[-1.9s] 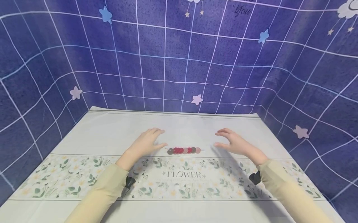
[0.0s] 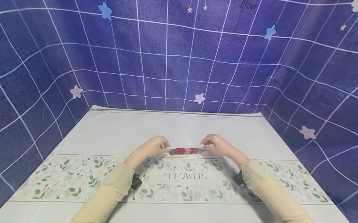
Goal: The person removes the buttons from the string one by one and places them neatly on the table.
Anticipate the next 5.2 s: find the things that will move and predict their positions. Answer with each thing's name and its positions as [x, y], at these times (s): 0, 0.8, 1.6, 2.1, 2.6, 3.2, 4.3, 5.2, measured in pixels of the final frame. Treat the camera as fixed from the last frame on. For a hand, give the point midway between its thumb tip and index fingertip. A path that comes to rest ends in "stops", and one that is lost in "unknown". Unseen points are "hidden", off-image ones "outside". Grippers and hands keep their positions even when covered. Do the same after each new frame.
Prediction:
pink button: [200, 151] [200, 151] [200, 151] [200, 151] [200, 150] [202, 150] [205, 150] [208, 150]
right hand: [198, 146] [195, 148] [195, 152] [195, 153] [195, 152] [197, 151] [201, 151] [203, 151]

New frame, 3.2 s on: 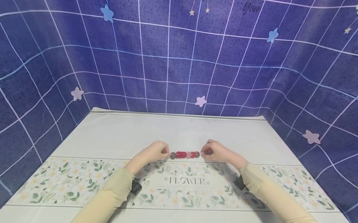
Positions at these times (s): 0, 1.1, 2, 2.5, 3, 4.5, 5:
pink button: [204, 154] [207, 153] [210, 153] [211, 153] stops
right hand: [199, 154] [202, 154] [205, 155] [206, 154] [207, 155] [208, 155] [207, 151]

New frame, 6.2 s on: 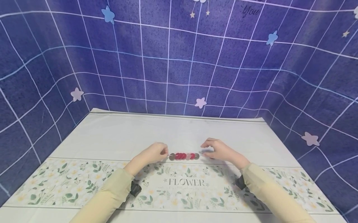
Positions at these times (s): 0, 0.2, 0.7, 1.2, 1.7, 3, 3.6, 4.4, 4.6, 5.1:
right hand: [198, 150] [196, 150] [192, 152] [189, 154] [189, 155] [190, 157] [192, 155] [195, 156] [196, 156] [199, 155]

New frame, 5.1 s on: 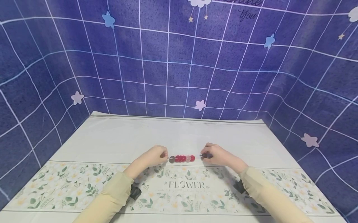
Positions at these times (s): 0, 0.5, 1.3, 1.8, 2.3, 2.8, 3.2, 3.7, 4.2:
dark brown button: [203, 156] [205, 155] [208, 155] [210, 155] [212, 155] [214, 155] [216, 155] [218, 156] [219, 157]
right hand: [198, 157] [200, 157] [202, 156] [204, 156] [206, 155] [209, 155] [212, 155] [215, 157] [215, 158]

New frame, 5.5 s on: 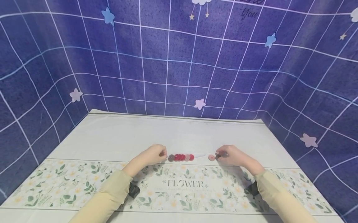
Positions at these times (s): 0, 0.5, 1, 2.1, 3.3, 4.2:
right hand: [214, 156] [211, 152] [206, 151] [196, 150] [185, 154] [184, 159]

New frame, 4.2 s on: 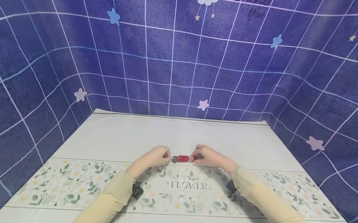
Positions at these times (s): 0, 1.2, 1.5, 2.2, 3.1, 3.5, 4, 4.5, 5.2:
red button: [195, 158] [198, 158] [199, 158] [202, 157] [208, 158] [209, 157] [211, 158] [213, 158] [216, 158]
right hand: [188, 160] [193, 159] [194, 159] [197, 159] [202, 158] [204, 158] [206, 158] [207, 159] [210, 158]

